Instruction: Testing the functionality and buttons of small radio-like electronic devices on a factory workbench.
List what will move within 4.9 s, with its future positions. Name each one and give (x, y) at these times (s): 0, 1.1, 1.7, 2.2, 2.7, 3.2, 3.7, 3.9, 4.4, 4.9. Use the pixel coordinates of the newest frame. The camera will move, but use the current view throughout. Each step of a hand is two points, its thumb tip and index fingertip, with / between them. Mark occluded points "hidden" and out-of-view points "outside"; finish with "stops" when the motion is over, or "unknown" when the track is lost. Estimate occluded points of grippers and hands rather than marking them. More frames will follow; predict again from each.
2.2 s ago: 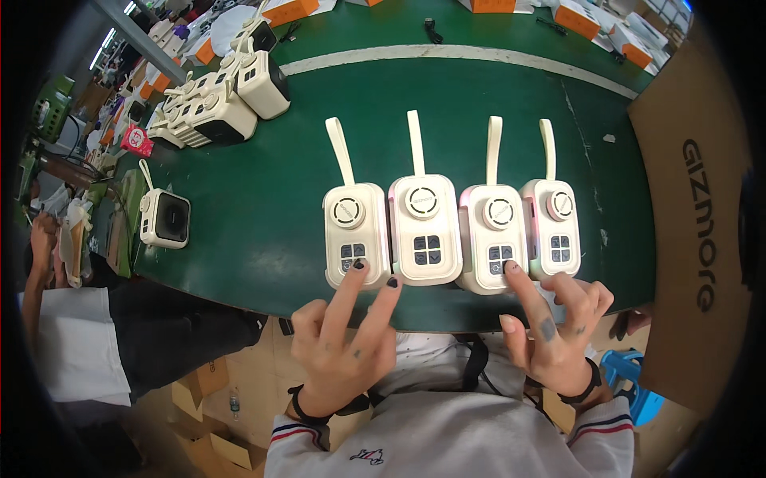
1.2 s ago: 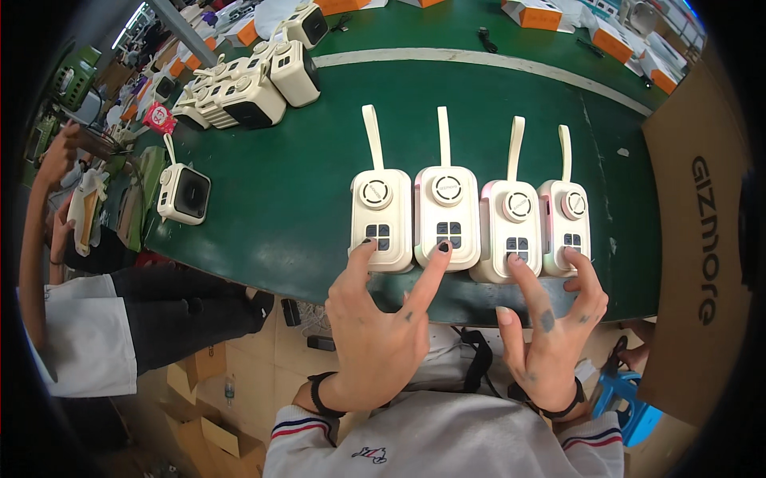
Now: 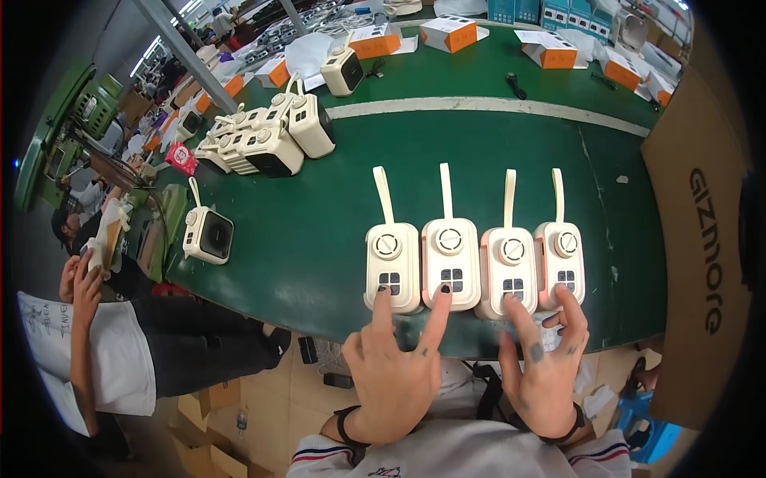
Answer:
cream portable speaker with strap: (393, 266) (393, 266) (393, 266) (393, 266) (393, 266) (393, 266) (397, 248) (397, 198) (368, 77) (370, 86)
cream portable speaker with strap: (450, 263) (450, 263) (450, 263) (450, 263) (450, 263) (450, 263) (448, 259) (445, 206) (403, 58) (425, 60)
cream portable speaker with strap: (507, 271) (507, 271) (507, 271) (507, 271) (507, 271) (507, 271) (506, 273) (520, 215) (520, 61) (533, 63)
cream portable speaker with strap: (559, 264) (559, 264) (559, 264) (559, 264) (559, 264) (559, 264) (555, 252) (562, 198) (546, 76) (541, 73)
left hand: (414, 348)/(438, 297) (415, 345)/(438, 291) (412, 339)/(435, 287) (411, 340)/(436, 293) (415, 339)/(444, 295) (420, 339)/(431, 293) (446, 300)/(444, 212) (444, 244)/(438, 159) (403, 89)/(391, 47) (386, 105)/(379, 53)
right hand: (507, 339)/(509, 303) (514, 341)/(509, 302) (515, 339)/(506, 302) (511, 343)/(504, 307) (513, 336)/(510, 305) (507, 349)/(515, 298) (508, 313)/(495, 224) (529, 260)/(509, 168) (526, 95)/(510, 47) (539, 99)/(527, 51)

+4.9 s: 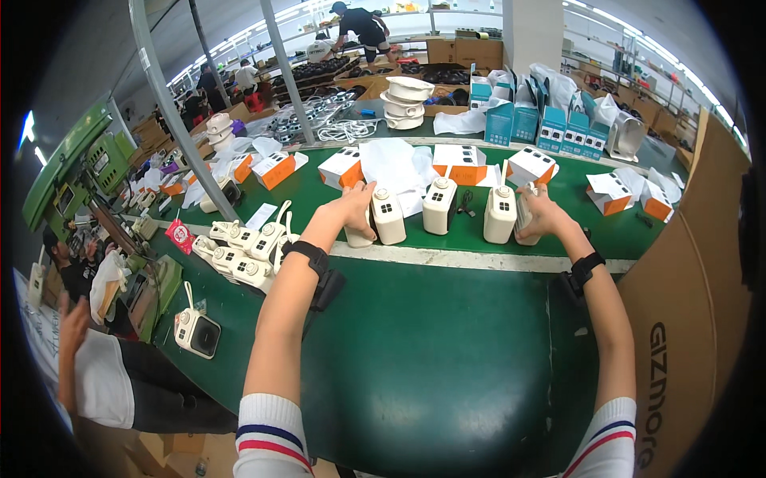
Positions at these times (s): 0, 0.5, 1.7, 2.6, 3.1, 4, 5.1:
cream portable speaker with strap: (358, 221) (338, 211) (356, 207) stops
cream portable speaker with strap: (527, 217) (572, 220) (586, 247) stops
cream portable speaker with strap: (439, 206) (439, 206) (430, 390) (407, 426) (438, 430) (479, 428) (479, 428)
cream portable speaker with strap: (197, 333) (197, 333) (197, 333) (297, 371) (400, 408) (428, 429) (428, 429)
cream portable speaker with strap: hidden (153, 360) (153, 360) (241, 388) (322, 418) (349, 432) (377, 432)
left hand: (371, 241)/(372, 182) (332, 229)/(345, 185) (248, 358)/(221, 310) (308, 379)/(289, 346) (409, 411)/(378, 378) (371, 455)/(367, 446) (387, 468)/(415, 454)
right hand: (521, 241)/(518, 187) (545, 219)/(546, 168) (439, 405)/(437, 345) (413, 450)/(406, 393) (441, 451)/(423, 399) (458, 464)/(470, 443) outside/(439, 470)

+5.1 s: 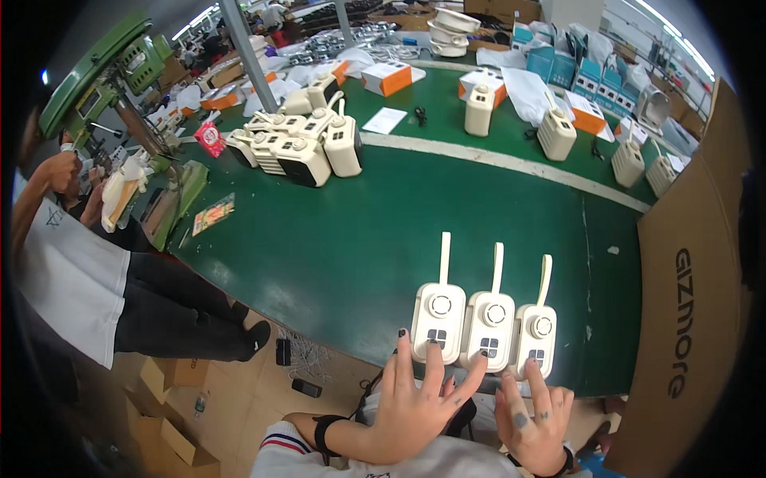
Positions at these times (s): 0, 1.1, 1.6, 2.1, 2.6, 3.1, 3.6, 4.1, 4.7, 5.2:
right hand: (507, 400)/(508, 379) (514, 407)/(506, 382) (514, 405)/(507, 384) (508, 406)/(504, 385) (600, 417)/(618, 386) unknown

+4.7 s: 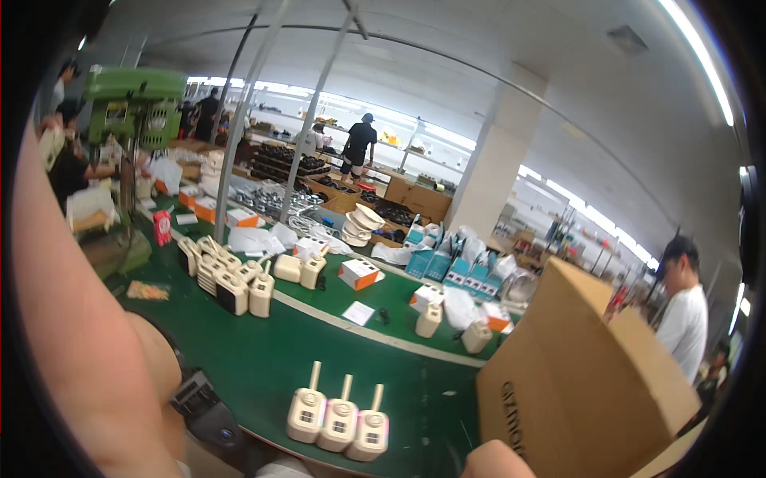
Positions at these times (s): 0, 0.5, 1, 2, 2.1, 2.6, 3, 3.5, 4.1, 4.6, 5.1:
left hand: (235, 332)/(43, 156) (224, 317)/(77, 173) (251, 405)/(236, 334) (295, 443)/(300, 420) (296, 447)/(302, 423) (308, 448)/(313, 421) (328, 457)/(336, 438) (304, 458)/(323, 441) (297, 457)/(319, 437) (307, 456)/(334, 435) (307, 459)/(330, 438)
right hand: (582, 406)/(584, 366) (524, 421)/(521, 385) (437, 450)/(421, 421) (374, 460)/(383, 448) (359, 462)/(374, 445) (362, 460)/(375, 444) (368, 467)/(377, 454) (374, 475)/(376, 461) (361, 470)/(365, 452) (362, 470)/(362, 455) (361, 462)/(364, 452)

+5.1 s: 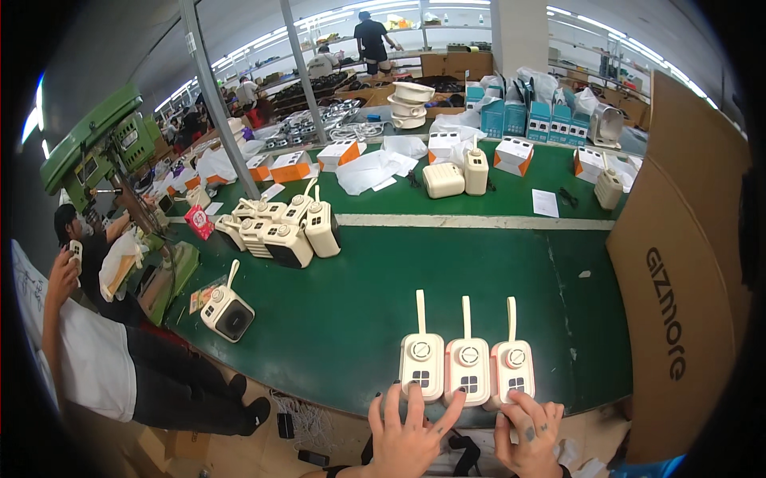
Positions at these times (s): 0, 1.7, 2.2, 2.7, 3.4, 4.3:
cream portable speaker with strap: (512, 373) (532, 293) (576, 178) stops
cream portable speaker with strap: (467, 370) (469, 326) (463, 250) (434, 181) (451, 177) (451, 177)
cream portable speaker with strap: (421, 366) (432, 317) (437, 233) (385, 166) (393, 177) (393, 177)
cream portable speaker with strap: (443, 179) (443, 179) (443, 179) (443, 179) (502, 165) (464, 316)
cream portable speaker with strap: (476, 171) (476, 171) (476, 171) (476, 171) (531, 174) (508, 325)
left hand: (434, 428)/(459, 394) (448, 366)/(457, 299) (448, 287)/(450, 230) (385, 194)/(374, 155) (512, 215)/(499, 172) (459, 351)/(447, 279)
right hand: (502, 416)/(506, 405) (520, 317)/(525, 249) (531, 220)/(531, 171) (428, 197)/(424, 170) (523, 175)/(541, 178) (500, 332)/(525, 300)

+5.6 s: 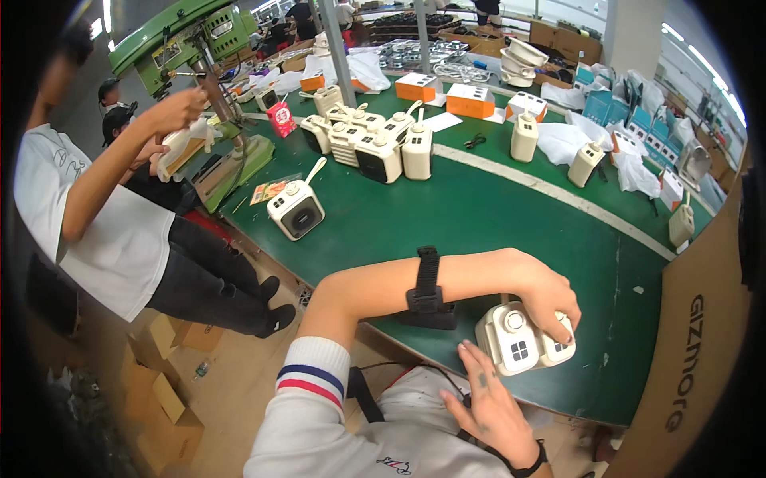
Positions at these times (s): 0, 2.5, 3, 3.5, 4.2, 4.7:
cream portable speaker with strap: (507, 338) (548, 312) (548, 312) (548, 312) (588, 294) (539, 271)
cream portable speaker with strap: (551, 337) (523, 285) (523, 285) (523, 285) (564, 324) (551, 305)
cream portable speaker with strap: (296, 210) (499, 256) (497, 252) (508, 241) stops
left hand: (560, 341)/(568, 323) (485, 278)/(490, 228) (483, 276)/(483, 228) (487, 304)/(515, 269) (579, 299)/(603, 275) (524, 263)/(529, 241)

